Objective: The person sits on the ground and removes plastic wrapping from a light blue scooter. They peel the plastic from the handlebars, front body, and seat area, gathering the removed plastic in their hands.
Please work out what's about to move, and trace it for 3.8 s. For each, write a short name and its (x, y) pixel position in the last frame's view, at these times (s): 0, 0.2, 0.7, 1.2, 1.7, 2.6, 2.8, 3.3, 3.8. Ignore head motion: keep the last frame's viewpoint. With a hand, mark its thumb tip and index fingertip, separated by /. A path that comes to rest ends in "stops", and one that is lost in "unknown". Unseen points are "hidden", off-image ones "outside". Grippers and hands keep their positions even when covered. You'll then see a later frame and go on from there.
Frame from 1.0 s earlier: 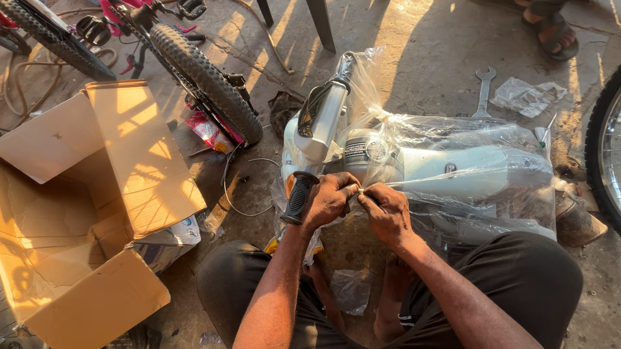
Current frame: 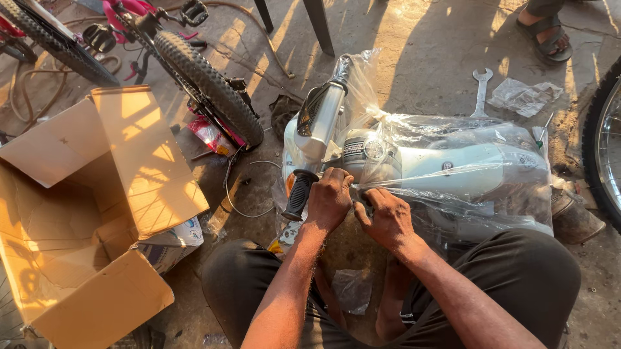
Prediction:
light blue toy scooter: (412, 170) (412, 170) (412, 170) (412, 170) (412, 170) (412, 171) (414, 178) (376, 155) (376, 155)
clear plastic wrapping: (437, 186) (436, 189) (436, 186) (434, 188) (433, 188) (427, 186) (428, 193) (383, 177) (383, 177)
left hand: (350, 178)/(345, 181) (353, 180)/(347, 182) (355, 183)/(348, 187) (352, 178)/(348, 181) (355, 183)/(351, 177) (284, 149)/(288, 151) (300, 153)/(293, 150) (246, 170)/(237, 166) (281, 160)/(285, 156)
right hand: (358, 203)/(365, 197) (357, 201)/(364, 198) (357, 199)/(363, 199) (359, 205)/(364, 201) (356, 201)/(364, 202) (527, 170)/(542, 158) (513, 182)/(523, 175) (369, 232)/(363, 222) (365, 194)/(366, 188)

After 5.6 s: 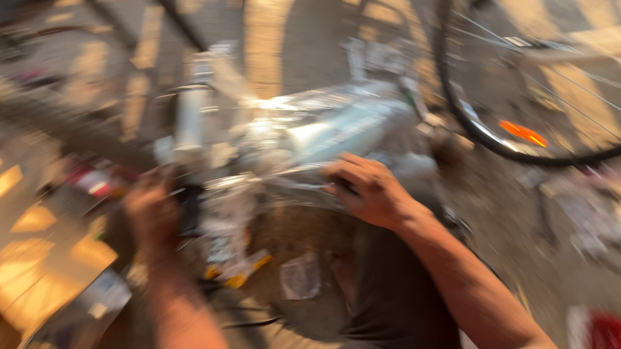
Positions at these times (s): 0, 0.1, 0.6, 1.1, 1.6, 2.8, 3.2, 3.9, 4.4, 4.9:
light blue toy scooter: (296, 143) (296, 143) (296, 143) (296, 143) (314, 148) (329, 109) (306, 130) (324, 147) (327, 150) (340, 169)
clear plastic wrapping: (306, 160) (306, 160) (306, 160) (306, 160) (333, 160) (349, 128) (325, 139) (340, 164) (345, 166) (360, 187)
left hand: (164, 184)/(171, 165) (165, 182)/(173, 165) (185, 185)/(184, 178) (165, 207)/(169, 212) (173, 210)/(182, 216) (213, 208)/(220, 214) (208, 224)/(208, 231) (221, 219)/(191, 205) (178, 185)/(188, 181) (196, 154)/(215, 147)
right hand: (327, 188)/(326, 176) (333, 174)/(336, 163) (276, 211)/(277, 199) (313, 163)/(313, 157) (216, 172)/(219, 177) (251, 150)/(244, 153) (215, 191)/(215, 191) (356, 107)/(354, 108) (431, 104)/(430, 111) (433, 103)/(427, 106)

